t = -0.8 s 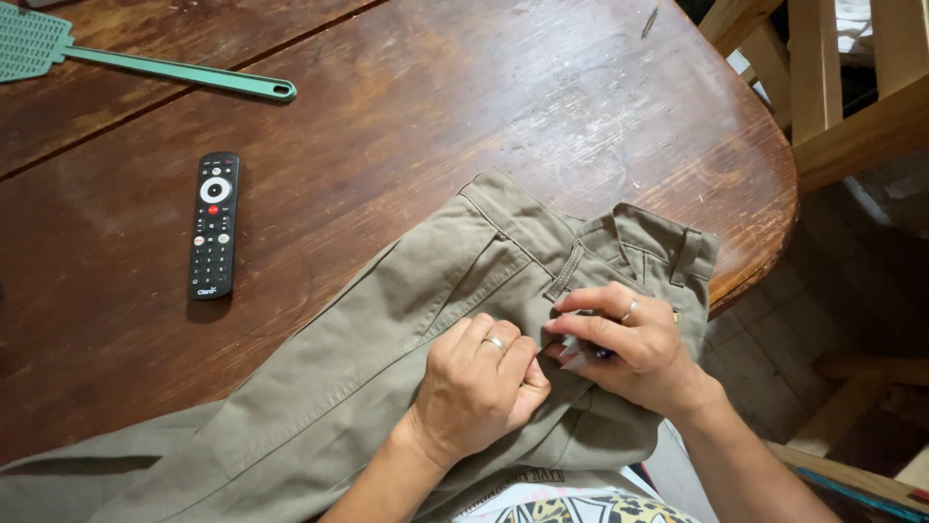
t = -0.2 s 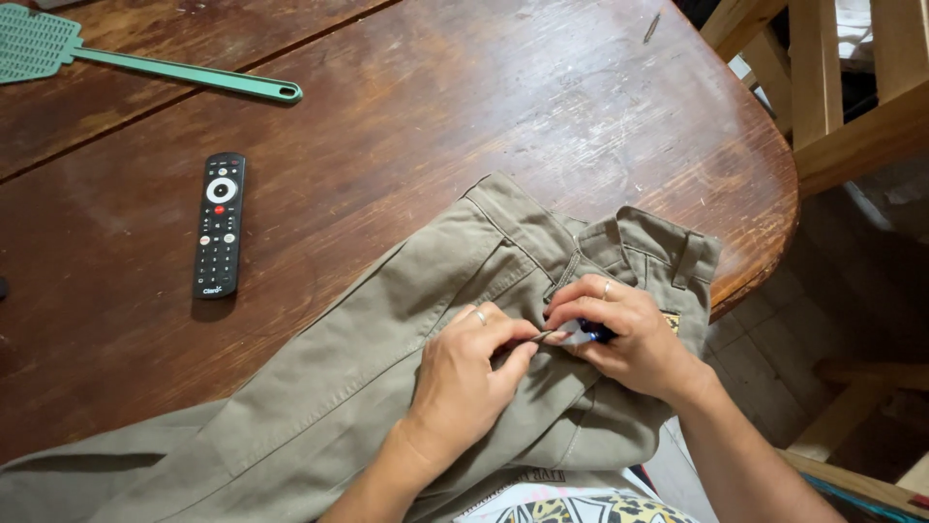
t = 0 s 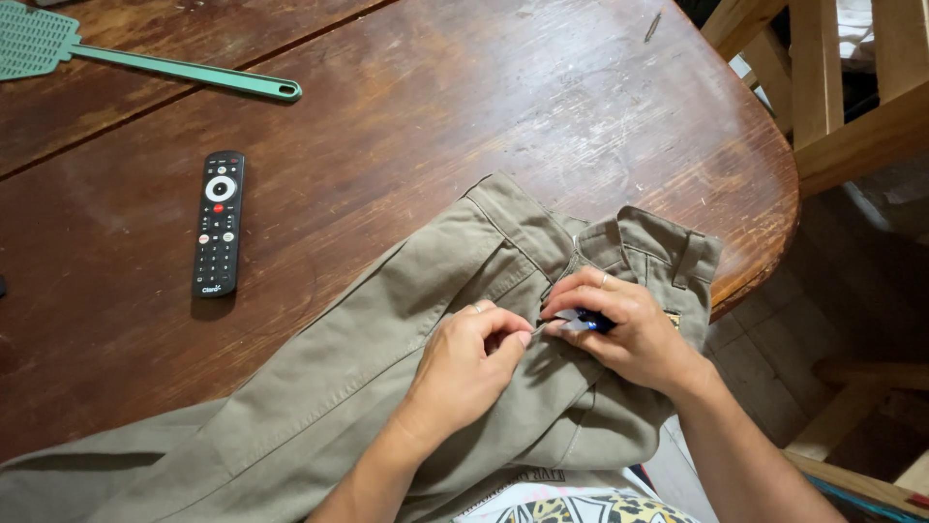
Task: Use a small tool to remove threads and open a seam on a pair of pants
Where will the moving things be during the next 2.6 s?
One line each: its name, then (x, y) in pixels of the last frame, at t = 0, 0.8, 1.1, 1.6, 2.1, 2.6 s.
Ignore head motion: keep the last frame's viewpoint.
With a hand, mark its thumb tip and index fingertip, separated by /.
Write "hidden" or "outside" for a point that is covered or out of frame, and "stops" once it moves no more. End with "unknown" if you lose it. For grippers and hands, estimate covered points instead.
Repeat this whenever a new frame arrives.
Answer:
small blue-handled seam ripper: (584, 321) (556, 340) (547, 346) (542, 345) stops
right hand: (552, 329)/(547, 319) (577, 331)/(570, 345) (544, 359)/(572, 378) (539, 358)/(564, 375) (539, 358)/(564, 375) (538, 356)/(559, 368)

